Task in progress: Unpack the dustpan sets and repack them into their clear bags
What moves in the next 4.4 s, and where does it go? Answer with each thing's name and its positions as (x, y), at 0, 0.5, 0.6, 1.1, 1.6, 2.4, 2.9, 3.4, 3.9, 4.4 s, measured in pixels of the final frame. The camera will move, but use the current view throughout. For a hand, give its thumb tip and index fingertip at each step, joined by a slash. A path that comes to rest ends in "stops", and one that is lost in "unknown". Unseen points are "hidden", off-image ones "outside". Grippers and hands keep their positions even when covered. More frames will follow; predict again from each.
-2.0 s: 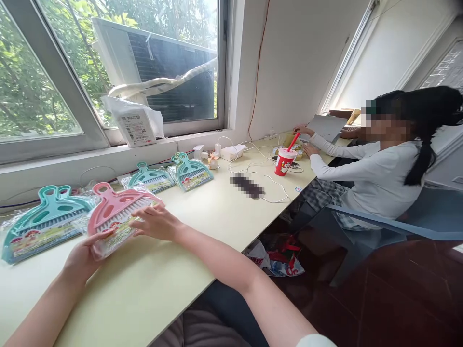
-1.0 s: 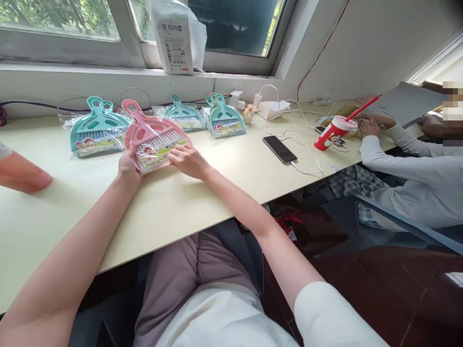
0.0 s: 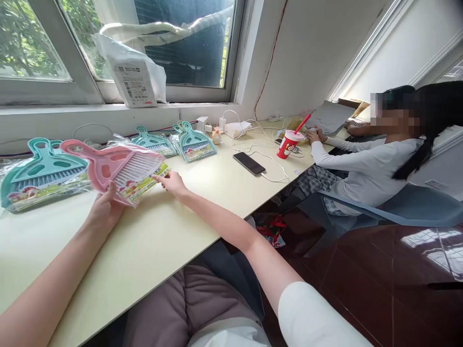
pink dustpan: (119, 169) (125, 170) (125, 169) (131, 178) (154, 176) (131, 171) (143, 181) (144, 175) (130, 179) (150, 201)
pink hand brush: (123, 169) (128, 172) (129, 172) (134, 178) (156, 177) (133, 173) (145, 181) (147, 174) (179, 163) (203, 180)
colorful paper label card: (145, 183) (147, 186) (146, 183) (151, 182) (168, 170) (182, 177) (195, 179) (195, 179) hidden hidden
clear plastic bag: (129, 172) (113, 174) (108, 172) (88, 164) (52, 191) (16, 227) stops
left hand: (120, 179)/(124, 171) (116, 184)/(123, 171) (101, 181)/(122, 169) (58, 182)/(87, 171) (25, 187)/outside (116, 183)/(119, 180) (134, 188)/(128, 187) (135, 187)/(133, 186) (97, 179)/(111, 186) (122, 193)/(124, 194)
right hand: (148, 175)/(156, 180) (158, 175)/(164, 176) (159, 174)/(165, 175) (156, 173)/(163, 172) (173, 164)/(179, 163) (182, 172)/(180, 164) (165, 169)/(153, 171) (138, 181)/(135, 190) (182, 147)/(177, 166) (184, 170)/(187, 173)

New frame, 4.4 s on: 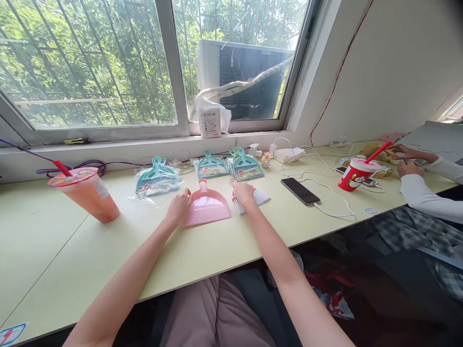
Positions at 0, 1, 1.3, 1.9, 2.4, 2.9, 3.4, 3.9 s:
pink dustpan: (206, 206) (196, 197) (202, 204) (215, 211) (216, 213) (212, 207) (195, 192) (198, 193)
pink hand brush: (249, 198) (225, 198) (207, 204) (215, 210) (217, 211) (212, 206) (196, 193) (198, 193)
left hand: (191, 195)/(191, 197) (179, 197)/(183, 190) (194, 194)/(195, 195) (208, 196)/(205, 200) (210, 199)/(208, 202) (206, 199)/(209, 200) (191, 193)/(187, 188) (192, 192)/(188, 189)
right hand: (235, 186)/(236, 189) (227, 183)/(225, 180) (212, 190)/(211, 188) (209, 194)/(210, 195) (209, 195)/(215, 197) (220, 178)/(215, 188) (224, 196)/(220, 190) (229, 196)/(227, 191)

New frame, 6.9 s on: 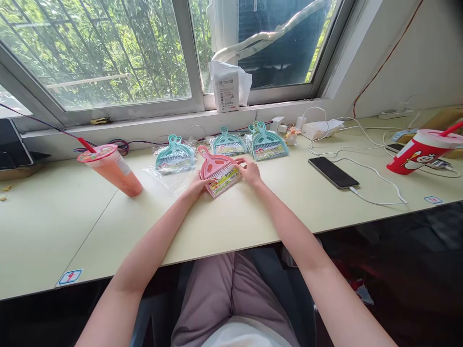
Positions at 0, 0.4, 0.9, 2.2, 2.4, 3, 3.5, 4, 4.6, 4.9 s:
pink dustpan: (218, 172) (216, 164) (216, 165) (223, 163) (217, 168) (218, 175) (209, 181) (210, 175) (217, 171) (210, 176)
pink hand brush: (218, 171) (216, 163) (216, 164) (223, 162) (217, 167) (217, 174) (209, 180) (210, 174) (217, 170) (210, 175)
colorful paper label card: (225, 180) (223, 170) (223, 172) (228, 167) (224, 172) (223, 175) (215, 181) (217, 176) (223, 173) (216, 176)
clear plastic bag: (168, 179) (168, 179) (168, 179) (170, 177) (171, 175) (177, 172) (171, 175) (174, 173) (182, 173) (189, 167)
left hand: (217, 180)/(212, 166) (215, 174)/(208, 162) (214, 174)/(207, 162) (184, 164)/(183, 164) (190, 174)/(184, 168) (181, 169)/(180, 168) (186, 168)/(186, 169) (185, 168)/(184, 170) (183, 169)/(185, 172) (192, 168)/(194, 167)
right hand: (235, 165)/(236, 162) (235, 162)/(237, 163) (229, 164)/(229, 161) (232, 169)/(232, 163) (229, 173)/(228, 166) (228, 176)/(226, 171) (220, 181)/(218, 174) (221, 177)/(220, 171) (226, 174)/(226, 168) (220, 177)/(221, 172)

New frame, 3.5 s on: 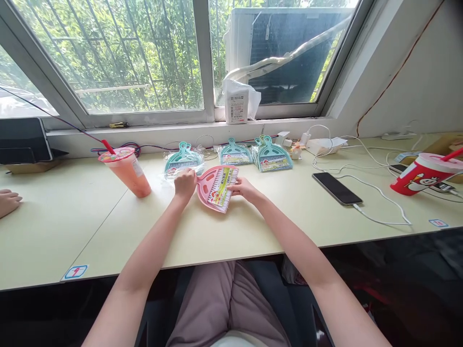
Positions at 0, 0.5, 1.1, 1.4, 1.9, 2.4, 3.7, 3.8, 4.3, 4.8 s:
pink dustpan: (216, 187) (218, 182) (224, 178) (217, 182) (222, 170) (230, 162) (229, 169) (229, 169) (230, 169) (226, 166)
pink hand brush: (216, 186) (218, 181) (224, 178) (217, 181) (222, 170) (230, 162) (230, 170) (230, 170) (231, 171) (227, 167)
colorful paper label card: (221, 188) (224, 183) (230, 180) (223, 183) (228, 174) (236, 169) (236, 182) (236, 182) (235, 182) (233, 176)
clear plastic bag: (181, 178) (184, 178) (191, 178) (198, 172) (212, 157) (227, 159) (229, 166) (229, 166) (230, 168) (226, 165)
left hand: (194, 173)/(194, 174) (193, 173)/(192, 175) (192, 174)/(192, 177) (200, 174)/(202, 173) (195, 160)/(188, 156) (221, 174)/(227, 170) (228, 185)/(229, 176) (229, 186)/(230, 176) (227, 188)/(226, 171) (224, 185)/(224, 171)
right hand: (226, 188)/(225, 181) (227, 184)/(227, 178) (232, 181)/(233, 176) (226, 184)/(227, 179) (229, 178)/(232, 174) (236, 173)/(240, 170) (238, 175)/(240, 172) (239, 175)/(240, 172) (246, 169)/(242, 172) (236, 173)/(239, 168)

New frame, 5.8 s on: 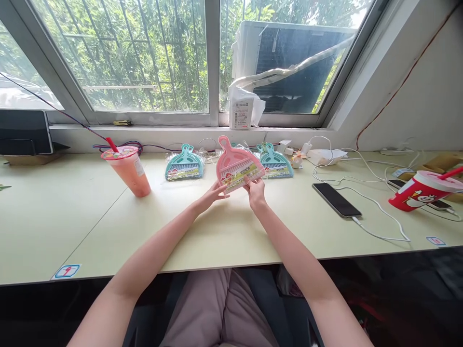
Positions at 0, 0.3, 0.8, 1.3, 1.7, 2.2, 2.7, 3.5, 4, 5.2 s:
pink dustpan: (237, 166) (232, 170) (233, 170) (219, 167) (223, 174) (230, 177) (229, 179) (224, 170) (195, 181) (254, 184)
pink hand brush: (238, 168) (233, 171) (234, 171) (219, 168) (224, 175) (231, 178) (230, 180) (224, 172) (195, 182) (256, 183)
colorful paper label card: (241, 175) (237, 180) (238, 178) (223, 176) (227, 183) (235, 184) (232, 188) (222, 180) (195, 191) (261, 187)
clear plastic bag: (238, 168) (234, 172) (234, 173) (220, 174) (225, 180) (232, 180) (230, 183) (223, 174) (195, 184) (255, 186)
left hand: (229, 187)/(232, 177) (228, 183)/(226, 174) (231, 188)/(229, 178) (213, 182)/(215, 176) (214, 185)/(218, 180) (225, 193)/(227, 187) (222, 186)/(225, 184) (204, 179)/(204, 170) (177, 191)/(175, 184) (175, 176)/(175, 177)

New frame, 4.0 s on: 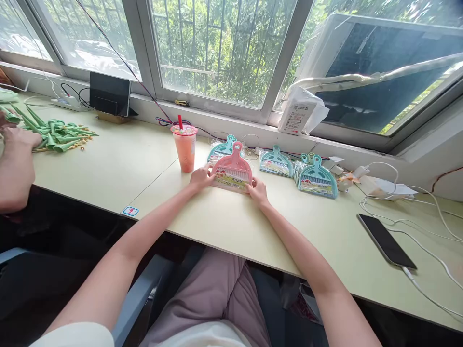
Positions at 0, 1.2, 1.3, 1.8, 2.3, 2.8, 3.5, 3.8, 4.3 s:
pink dustpan: (233, 171) (292, 191) (285, 192) (285, 192) (285, 192) (285, 192) (284, 192) (279, 191) (251, 171)
pink hand brush: (233, 172) (294, 191) (286, 192) (286, 192) (286, 192) (286, 192) (285, 192) (279, 191) (252, 172)
colorful paper label card: (231, 180) (300, 196) (290, 200) (290, 200) (290, 200) (290, 200) (289, 200) (281, 199) (251, 179)
clear plastic bag: (232, 173) (293, 193) (287, 195) (287, 195) (287, 195) (287, 195) (285, 195) (279, 194) (251, 174)
left hand: (216, 175)/(215, 168) (215, 160)/(215, 162) (215, 160)/(214, 160) (214, 160)/(210, 156) (214, 156)/(209, 157) (226, 164)/(229, 164) (225, 162)/(228, 163) (225, 162)/(228, 163) (219, 146)/(225, 152)
right hand: (245, 184)/(246, 181) (269, 185)/(266, 177) (244, 182)/(239, 176) (235, 172)/(233, 163) (234, 172)/(232, 162) (234, 171)/(233, 159) (300, 199)/(301, 189) (292, 200)/(300, 201) (263, 178)/(267, 177)

